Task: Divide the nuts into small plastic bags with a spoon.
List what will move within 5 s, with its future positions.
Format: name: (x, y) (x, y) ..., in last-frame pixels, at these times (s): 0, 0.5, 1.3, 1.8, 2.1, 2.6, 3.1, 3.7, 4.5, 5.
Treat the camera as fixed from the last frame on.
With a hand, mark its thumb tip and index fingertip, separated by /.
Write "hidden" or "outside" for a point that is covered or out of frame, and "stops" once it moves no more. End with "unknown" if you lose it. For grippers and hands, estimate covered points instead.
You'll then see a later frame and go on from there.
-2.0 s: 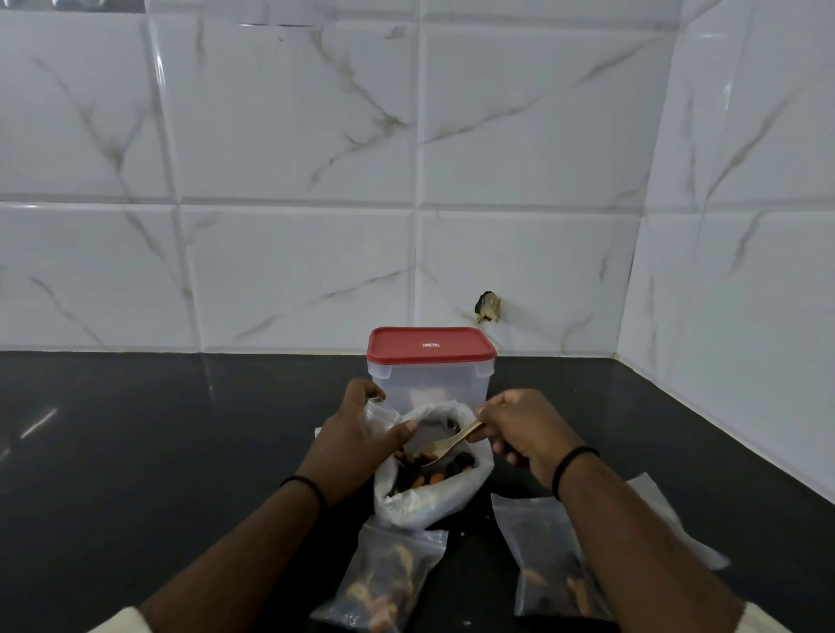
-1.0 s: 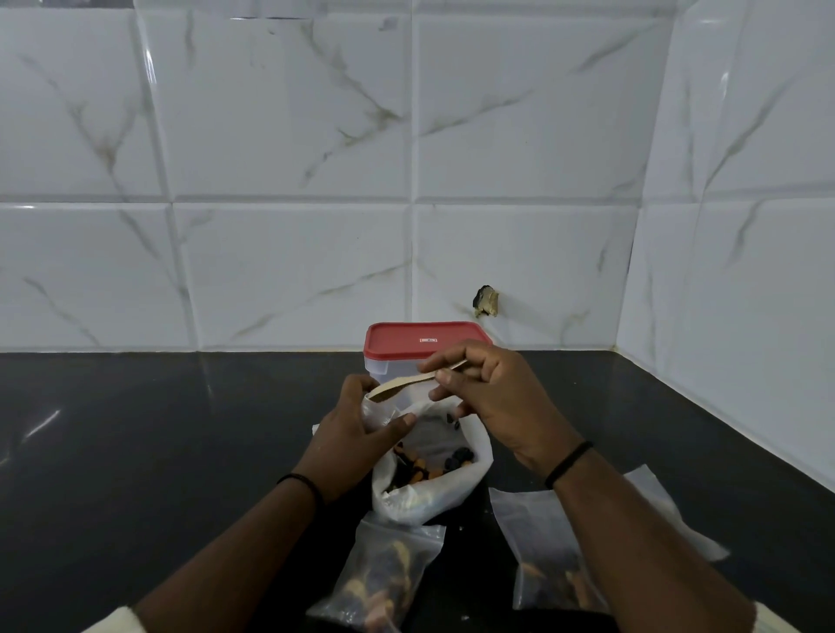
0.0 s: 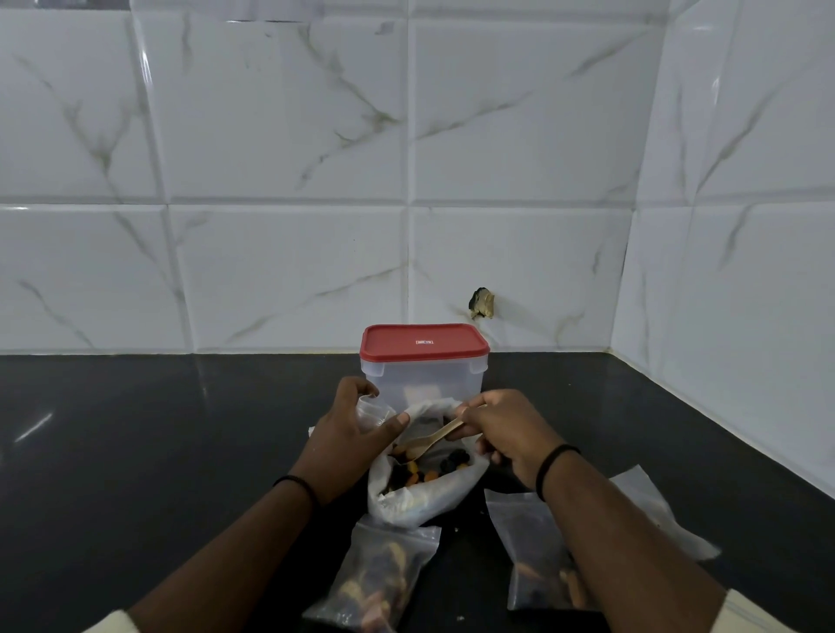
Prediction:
small wooden spoon: (432, 439) (439, 392) (456, 407) (450, 438) stops
small clear zip bag: (374, 412) (375, 413) (371, 408) (354, 419) (357, 422) (403, 391) (402, 396) (411, 412) (411, 415) (413, 424)
left hand: (403, 412)/(377, 388) (406, 417)/(378, 388) (401, 409)/(374, 386) (359, 374)/(370, 366) (352, 367)/(390, 351) (397, 377)/(397, 394) (392, 396)/(391, 393) (382, 386)/(389, 395) (375, 387)/(378, 394) (395, 396)/(395, 395)
right hand: (461, 410)/(459, 417) (482, 376)/(476, 380) (493, 375)/(484, 379) (468, 390)/(474, 403) (386, 416)/(387, 430) (413, 407)/(417, 402) (415, 398)/(418, 397) (435, 382)/(435, 388) (432, 380)/(431, 382) (426, 387)/(425, 392)

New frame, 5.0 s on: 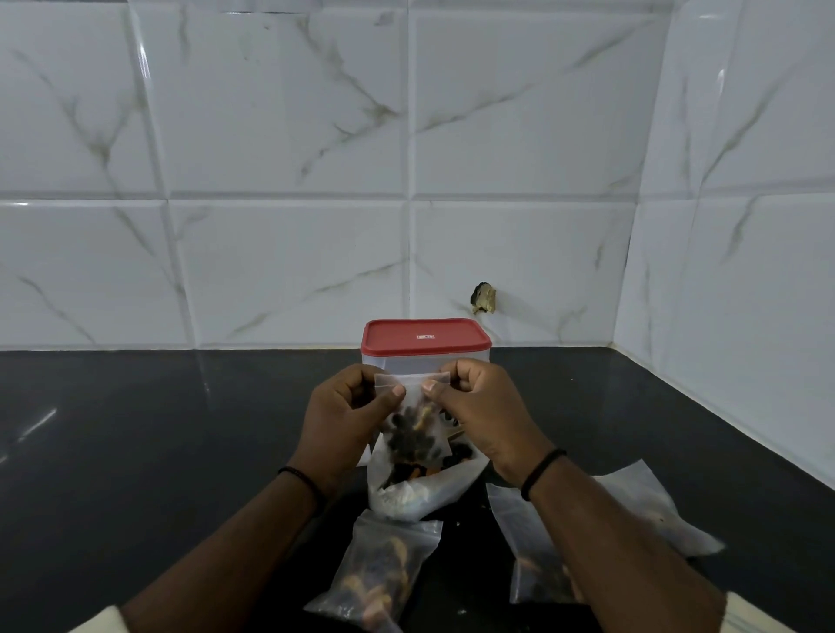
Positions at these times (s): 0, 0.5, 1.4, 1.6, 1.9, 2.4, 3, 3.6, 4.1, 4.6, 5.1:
small clear zip bag: (414, 418) (411, 426) (415, 428) (416, 427) (422, 410) (462, 406) (533, 452) stops
small clear zip bag: (364, 457) (364, 457) (364, 457) (364, 457) (364, 457) (364, 457) (364, 457) (364, 457) (346, 438) (329, 434) (399, 387)
left hand: (396, 391)/(396, 390) (389, 391)/(391, 397) (389, 394)/(389, 401) (391, 394)/(391, 399) (396, 384)/(392, 379) (406, 398)/(405, 403) (421, 419)/(415, 418) (403, 436)/(403, 426) (358, 432)/(324, 427) (342, 436)/(306, 396) (391, 408)/(380, 405)
right hand: (427, 381)/(426, 387) (419, 390)/(423, 395) (423, 392)/(431, 394) (426, 389)/(435, 395) (445, 371)/(443, 378) (495, 364)/(494, 366) (533, 399)/(547, 391) (439, 410)/(440, 412) (440, 423)/(436, 427) (439, 416)/(437, 420) (416, 398)/(406, 363)

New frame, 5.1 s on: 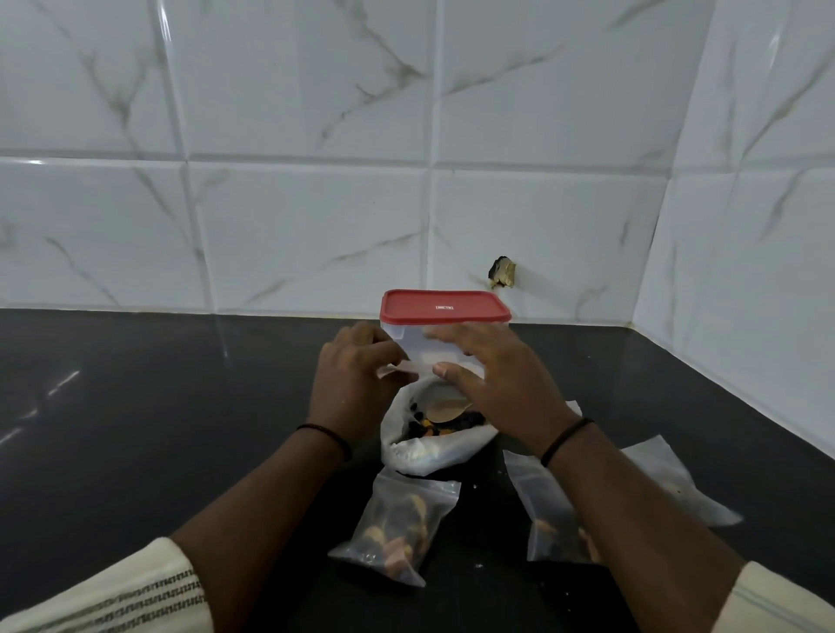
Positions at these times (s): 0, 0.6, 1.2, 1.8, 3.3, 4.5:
small wooden spoon: (454, 406) (454, 406) (454, 406) (454, 406) (454, 406) (458, 374)
small clear zip bag: (424, 350) (422, 360) (424, 344) (428, 344) (432, 365) (394, 384)
left hand: (411, 375)/(400, 371) (418, 354)/(408, 365) (426, 366)/(424, 368) (428, 370)/(416, 381) (444, 392)/(439, 325) (404, 407)/(395, 385)
right hand: (437, 365)/(428, 329) (445, 354)/(442, 356) (437, 363)/(436, 366) (435, 373)/(431, 366) (440, 359)/(447, 362) (485, 351)/(487, 360)

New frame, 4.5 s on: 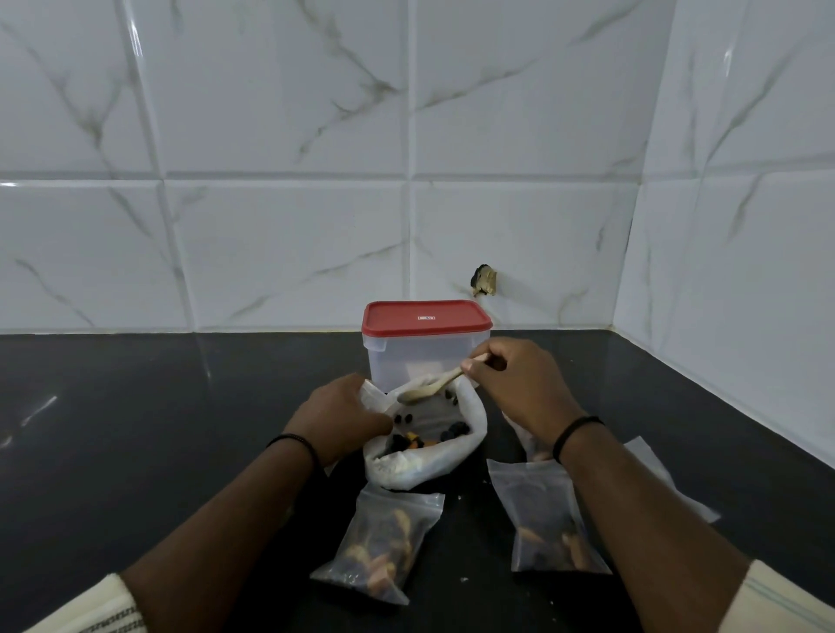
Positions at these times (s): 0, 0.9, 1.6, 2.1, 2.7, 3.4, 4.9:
small wooden spoon: (437, 385) (435, 396) (446, 414) (470, 377) (454, 395) (454, 378) (445, 397)
left hand: (388, 420)/(378, 398) (383, 423)/(382, 396) (384, 419)/(384, 391) (391, 409)/(383, 387) (401, 414)/(380, 388) (408, 413)/(389, 385) (390, 401)/(377, 378)
right hand: (466, 361)/(469, 369) (464, 347)/(467, 367) (463, 360)/(466, 378) (504, 339)/(489, 339) (492, 370)/(473, 373) (497, 366)/(484, 369) (487, 379)/(470, 380)

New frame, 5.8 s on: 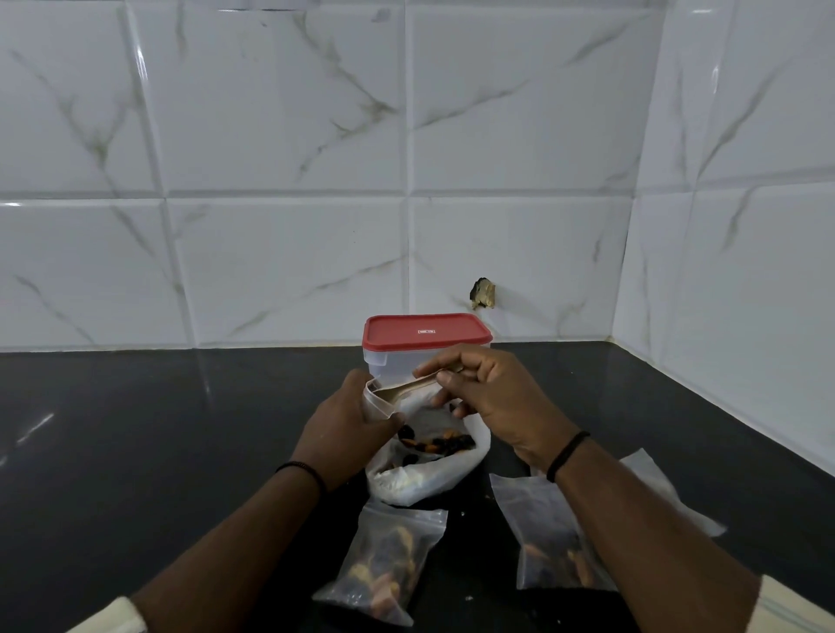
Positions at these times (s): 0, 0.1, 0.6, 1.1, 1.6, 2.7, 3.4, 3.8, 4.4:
small wooden spoon: (407, 386) (409, 381) (440, 407) (438, 418) (438, 377) (469, 401) (453, 404) (420, 386) (465, 394)
left hand: (403, 410)/(384, 385) (403, 411)/(382, 384) (379, 427)/(372, 406) (383, 423)/(371, 401) (396, 414)/(375, 392) (399, 414)/(378, 390) (401, 416)/(381, 393) (404, 416)/(383, 392) (399, 412)/(376, 394)
right hand: (441, 374)/(422, 371) (450, 367)/(433, 362) (476, 384)/(461, 389) (477, 400)/(462, 404) (484, 368)/(471, 367) (491, 361)/(477, 367) (497, 388)/(481, 390) (459, 361)/(449, 360) (493, 352)/(484, 363)

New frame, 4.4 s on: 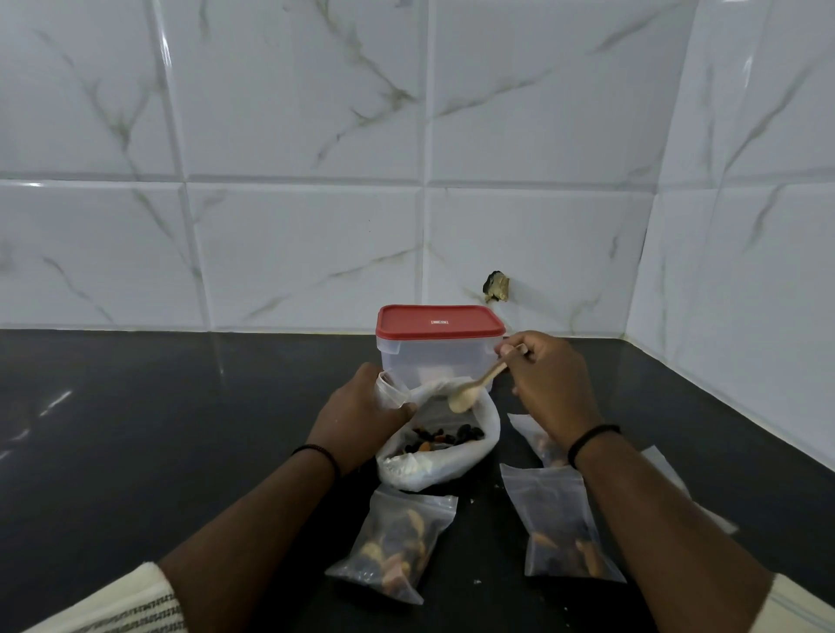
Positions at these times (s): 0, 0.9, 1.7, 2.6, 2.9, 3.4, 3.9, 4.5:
small wooden spoon: (478, 385) (466, 386) (433, 375) (475, 414) (450, 422) (463, 389) (419, 382) (483, 396)
right hand: (507, 344)/(497, 355) (508, 368)/(495, 375) (472, 358)/(453, 359) (511, 377)/(499, 380) (480, 391)/(477, 398) (508, 379)/(492, 376) (455, 370)/(437, 370) (503, 353)/(488, 352)

